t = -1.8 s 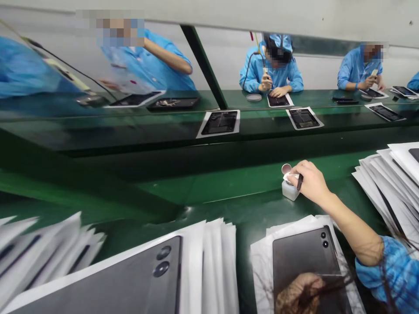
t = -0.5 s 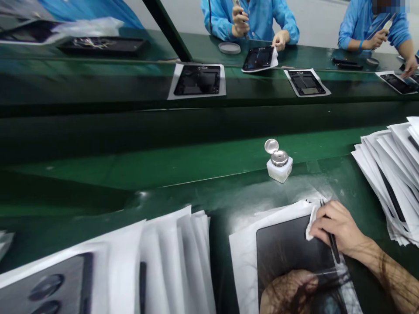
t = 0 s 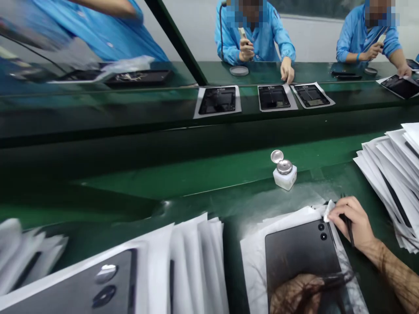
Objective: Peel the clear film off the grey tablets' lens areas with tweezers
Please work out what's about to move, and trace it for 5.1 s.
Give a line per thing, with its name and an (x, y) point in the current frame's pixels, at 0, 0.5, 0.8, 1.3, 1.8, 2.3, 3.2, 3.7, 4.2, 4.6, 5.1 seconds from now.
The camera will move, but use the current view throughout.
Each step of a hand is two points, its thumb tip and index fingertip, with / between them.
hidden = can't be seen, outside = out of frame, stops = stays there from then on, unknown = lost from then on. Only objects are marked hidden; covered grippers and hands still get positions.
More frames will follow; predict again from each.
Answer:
black tweezers: (349, 225) (328, 188) (305, 171) (344, 266) (351, 260) (357, 254) (359, 229) (351, 221) (352, 221) (352, 221) (355, 247)
white cleaning wipe: (329, 210) (307, 179) (284, 166) (288, 164) stops
clear plastic film sheet: hidden (336, 285) (325, 284) (321, 269) (334, 280) (334, 282) (335, 279) (335, 283) stops
right hand: (330, 213)/(328, 217) (311, 177)/(311, 183) (291, 163)/(288, 165) (329, 268)/(317, 252) unknown

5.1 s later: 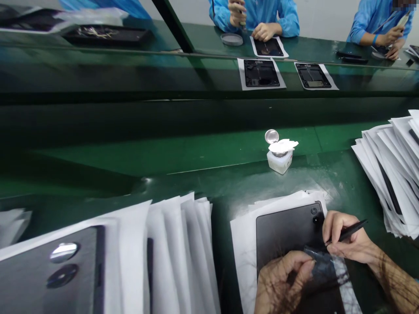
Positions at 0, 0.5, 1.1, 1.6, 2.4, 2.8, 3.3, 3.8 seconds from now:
black tweezers: (347, 233) (350, 232) (352, 218) (348, 218) (347, 219) (348, 218) (349, 224) (350, 232)
right hand: (327, 253)/(336, 250) (327, 248)/(337, 245) (334, 214)/(342, 218) (329, 217)/(337, 220) stops

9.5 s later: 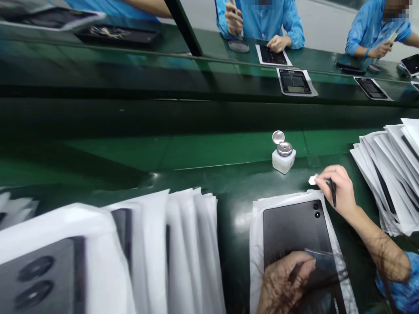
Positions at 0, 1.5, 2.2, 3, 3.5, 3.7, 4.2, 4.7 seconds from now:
black tweezers: (333, 191) (348, 224) (349, 225) (351, 215) (344, 202) (344, 202) (344, 203) (351, 221)
white cleaning wipe: (313, 180) (285, 146) stops
right hand: (318, 177)/(316, 183) (329, 243)/(337, 242) (328, 242)/(337, 243) (332, 229)/(342, 226) (326, 202)/(334, 205) (326, 202)/(334, 205) (325, 203)/(333, 205) (335, 240)/(342, 236)

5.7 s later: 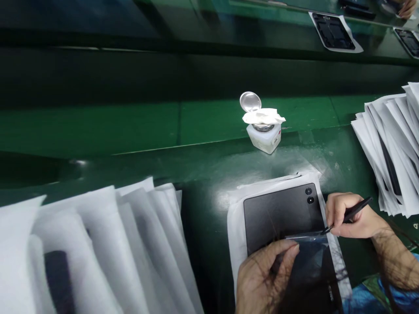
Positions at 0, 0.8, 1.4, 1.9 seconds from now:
black tweezers: (350, 214) (357, 222) (344, 197) (345, 199)
right hand: (329, 233)/(337, 234) (334, 244)/(345, 243) (324, 197)/(334, 200) (323, 197)/(333, 201)

